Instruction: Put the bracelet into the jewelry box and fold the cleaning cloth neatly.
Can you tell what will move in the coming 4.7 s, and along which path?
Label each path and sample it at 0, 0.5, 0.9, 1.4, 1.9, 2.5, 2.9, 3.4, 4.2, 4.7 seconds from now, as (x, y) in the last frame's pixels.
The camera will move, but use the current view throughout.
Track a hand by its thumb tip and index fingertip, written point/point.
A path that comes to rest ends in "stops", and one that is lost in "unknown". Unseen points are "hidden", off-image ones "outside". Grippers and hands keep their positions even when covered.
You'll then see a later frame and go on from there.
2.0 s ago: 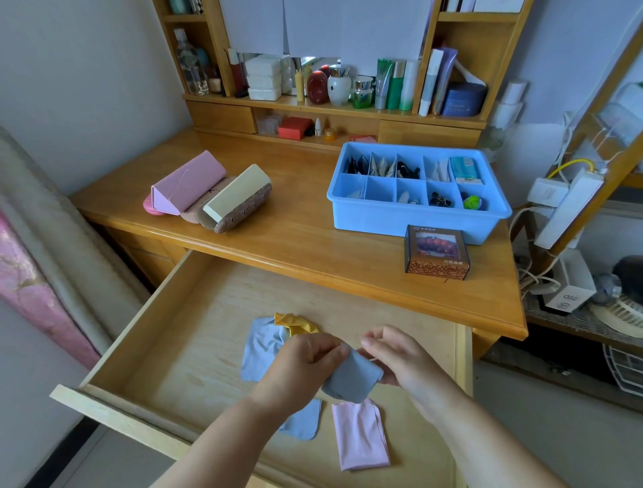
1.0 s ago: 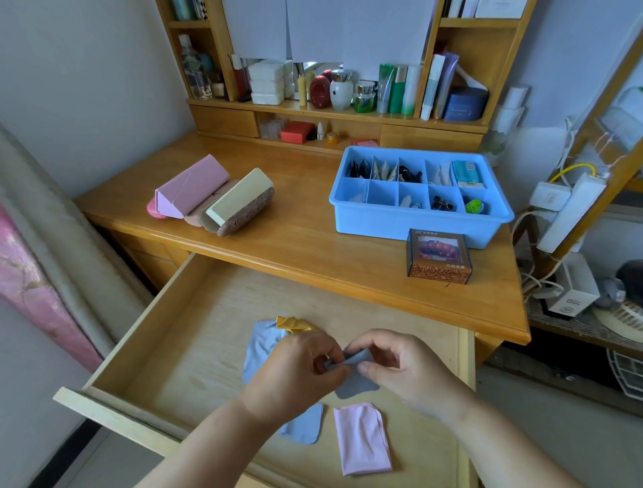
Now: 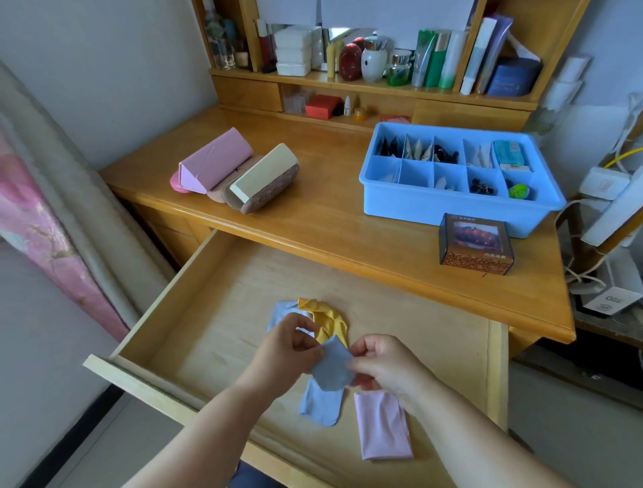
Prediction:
small gray-blue cloth: (334, 364) (332, 393) (325, 400) stops
yellow cloth: (329, 321) (329, 321) (329, 321) (326, 297) (376, 312) (450, 380) (406, 303) (385, 325) (388, 311) (398, 331)
left hand: (317, 351)/(315, 336) (315, 395)/(320, 375) (311, 399)/(306, 384) (312, 303)/(311, 303) (359, 309)/(359, 314) (352, 345)/(349, 347) (335, 314)/(336, 315) (334, 353)/(336, 358) (336, 330)/(336, 328) (333, 337)/(323, 325)
right hand: (346, 366)/(348, 361) (341, 383)/(340, 377) (346, 385)/(344, 380) (361, 350)/(366, 356) (358, 319)/(356, 305) (428, 314)/(426, 322) (424, 314)/(428, 317) (414, 381)/(418, 383) (425, 349)/(421, 345) (438, 324)/(433, 319)

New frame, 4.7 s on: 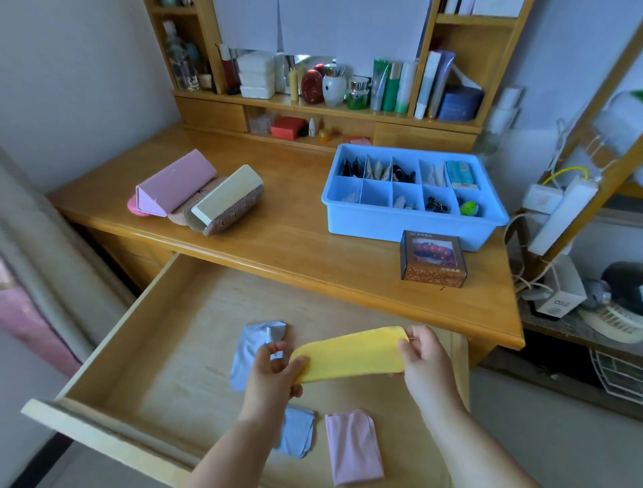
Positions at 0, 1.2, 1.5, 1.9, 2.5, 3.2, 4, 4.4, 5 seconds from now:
yellow cloth: (350, 354) (362, 354) (357, 353) (351, 347) (342, 370) (355, 393) (356, 454) (358, 440) (358, 440)
pale lavender-blue cloth: (253, 349) (253, 349) (253, 349) (253, 349) (253, 349) (253, 349) (272, 357) (272, 367) (301, 343)
left hand: (300, 359)/(290, 348) (364, 381)/(363, 340) (322, 352)/(318, 328) (324, 356)/(326, 356) (324, 368)/(350, 341) (335, 415)/(346, 411) (257, 349)/(253, 329) (266, 318)/(269, 318) (289, 311)/(291, 317)
right hand: (401, 339)/(397, 334) (371, 368)/(354, 346) (373, 358)/(360, 332) (383, 352)/(372, 327) (371, 383)/(374, 332) (374, 422)/(367, 421) (330, 402)/(322, 403) (314, 353)/(306, 351) (336, 332)/(322, 340)

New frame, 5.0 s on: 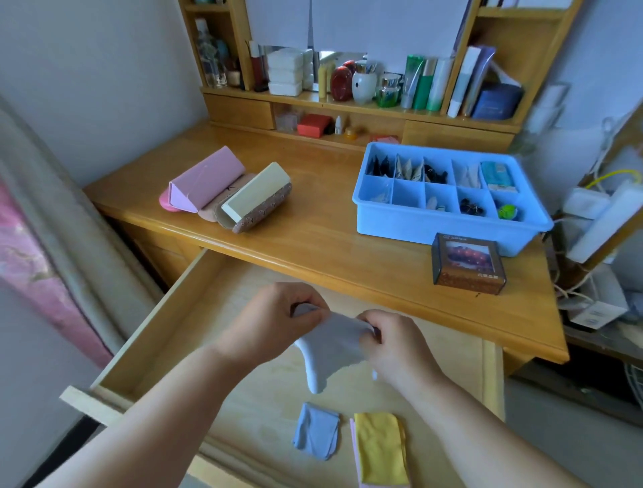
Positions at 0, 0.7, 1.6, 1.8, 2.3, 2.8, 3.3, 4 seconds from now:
pale lavender-blue cloth: (332, 345) (300, 319) (298, 326) (297, 327) (313, 346) (353, 387) (387, 388) (404, 396)
left hand: (321, 312)/(325, 319) (260, 317)/(262, 316) (269, 337)/(265, 329) (272, 336)/(269, 338) (272, 339)/(269, 334) (328, 365)/(338, 336) (359, 370)/(375, 340) (368, 370)/(349, 332)
right hand: (368, 336)/(354, 343) (353, 328)/(348, 322) (344, 339)/(347, 336) (342, 337)/(344, 338) (369, 344)/(375, 329) (370, 368)/(361, 334) (377, 366)/(380, 323) (391, 355)/(386, 334)

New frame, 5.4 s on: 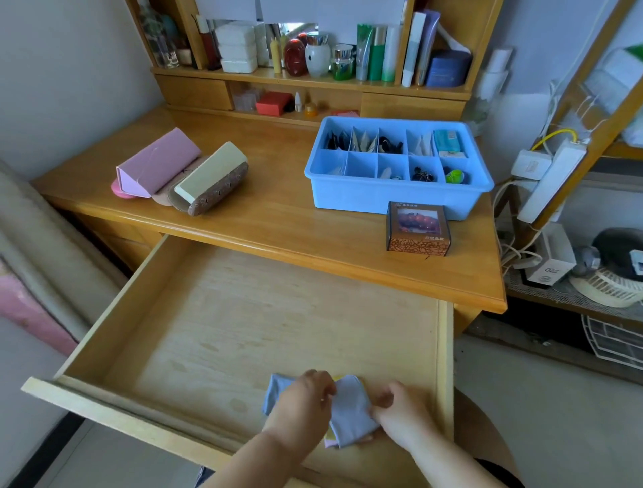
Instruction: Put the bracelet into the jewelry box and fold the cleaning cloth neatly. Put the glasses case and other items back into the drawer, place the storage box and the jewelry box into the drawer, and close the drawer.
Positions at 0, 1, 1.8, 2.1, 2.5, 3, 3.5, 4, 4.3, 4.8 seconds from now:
small gray-blue cloth: (278, 392) (278, 392) (278, 392) (285, 398) (297, 359) (283, 294) (299, 220) (294, 217) stops
yellow cloth: (333, 433) (343, 378) (345, 349) (346, 337) (349, 320) (295, 269) (310, 199) (302, 199) stops
pale lavender-blue cloth: (351, 411) (345, 410) (351, 386) (346, 370) (344, 351) (287, 318) (295, 241) (288, 238) stops
pink cloth: (366, 440) (346, 442) (339, 411) (336, 400) hidden hidden hidden hidden hidden hidden
cream rectangular case: (211, 172) (211, 172) (211, 172) (211, 172) (211, 172) (211, 172) (211, 172) (219, 163) (223, 164) (216, 156)
left hand: (326, 393)/(334, 386) (319, 413)/(318, 408) (343, 379)/(343, 373) (274, 380)/(265, 378) (296, 358)/(282, 354) (262, 267)/(250, 271) (200, 180)/(185, 179) (204, 192)/(188, 164) (212, 177)/(209, 154) (206, 174)/(199, 153)
right hand: (366, 407)/(376, 397) (358, 418)/(366, 413) (348, 385)/(342, 377) (351, 372)/(342, 363) (349, 350)/(336, 339) (290, 294)/(283, 283) (305, 223)/(299, 217) (298, 220)/(293, 217) stops

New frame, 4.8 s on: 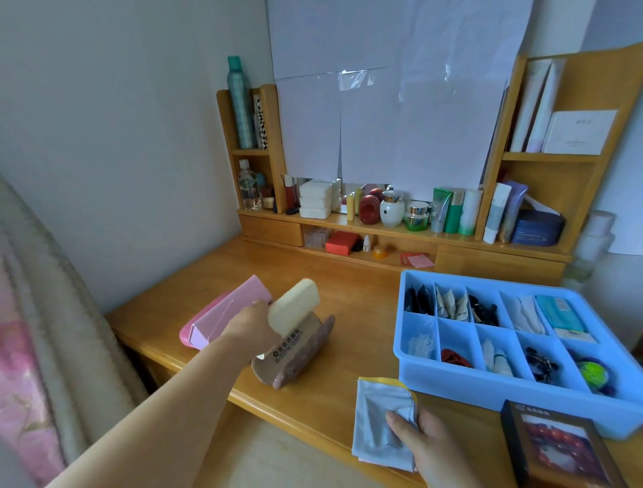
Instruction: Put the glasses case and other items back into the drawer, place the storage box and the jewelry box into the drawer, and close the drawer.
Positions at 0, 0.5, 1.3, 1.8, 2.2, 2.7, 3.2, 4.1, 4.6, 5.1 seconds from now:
small gray-blue cloth: (385, 422) (380, 428) (379, 423) (341, 410) (360, 484) outside outside hidden hidden hidden
yellow cloth: (387, 381) (387, 381) (390, 380) (355, 355) (363, 396) (391, 414) hidden hidden hidden hidden
pale lavender-blue cloth: (370, 443) (370, 442) (373, 442) (337, 428) outside (391, 432) (395, 454) hidden hidden hidden
cream rectangular case: (289, 310) outside outside outside outside outside outside outside outside outside
brown patterned glasses case: (294, 351) (294, 351) (303, 346) (327, 410) (354, 463) (383, 477) outside outside outside outside
left hand: (278, 333)/(273, 307) outside (266, 344)/(261, 345) (310, 435)/(321, 397) outside/(332, 443) outside/(360, 481) outside/(335, 445) outside outside outside
right hand: (383, 414)/(376, 405) (386, 414)/(378, 409) (387, 415)/(379, 402) (348, 386)/(348, 381) (377, 439)/(386, 446) (389, 439)/(379, 456) (421, 450)/(366, 454) outside outside/(230, 449) outside

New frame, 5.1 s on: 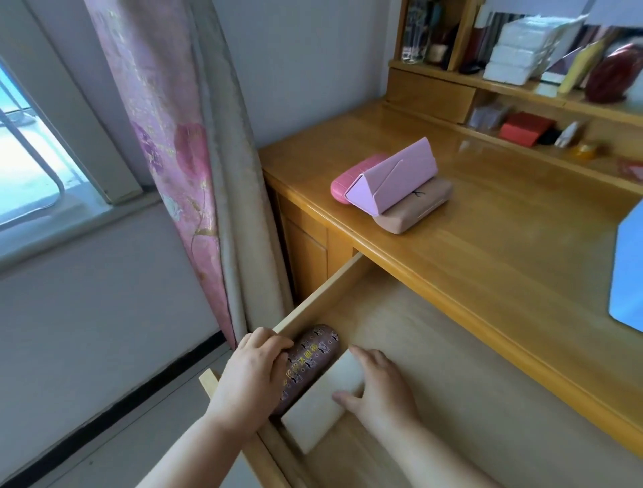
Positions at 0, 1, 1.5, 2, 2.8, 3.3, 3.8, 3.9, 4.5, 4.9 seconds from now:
lilac triangular glasses case: (393, 177) (354, 241) (368, 327) (374, 327) stops
tan glasses case: (415, 206) (415, 206) (415, 206) (415, 198) (322, 369) (311, 346) (311, 339) (313, 340) (303, 349) (291, 358)
bright pink glasses case: (353, 178) (353, 178) (353, 178) (353, 178) (353, 178) (353, 178) (353, 178) (358, 172) (357, 392) (329, 403)
left hand: (282, 357)/(293, 349) (274, 350)/(280, 327) (279, 354)/(281, 329) (277, 352)/(283, 329) (276, 356)/(280, 333) (312, 409)/(308, 353) (300, 415)/(312, 356) (301, 416)/(313, 357) (292, 362)/(296, 337) (304, 401)/(326, 378)
right hand: (330, 392)/(345, 340) (380, 298)/(368, 243) (385, 366)/(385, 310) (364, 227)/(374, 202) (287, 418)/(301, 376) (321, 404)/(297, 379) (335, 206)/(339, 170) (328, 195)/(337, 182) (345, 413)/(365, 358) (317, 428)/(343, 366)

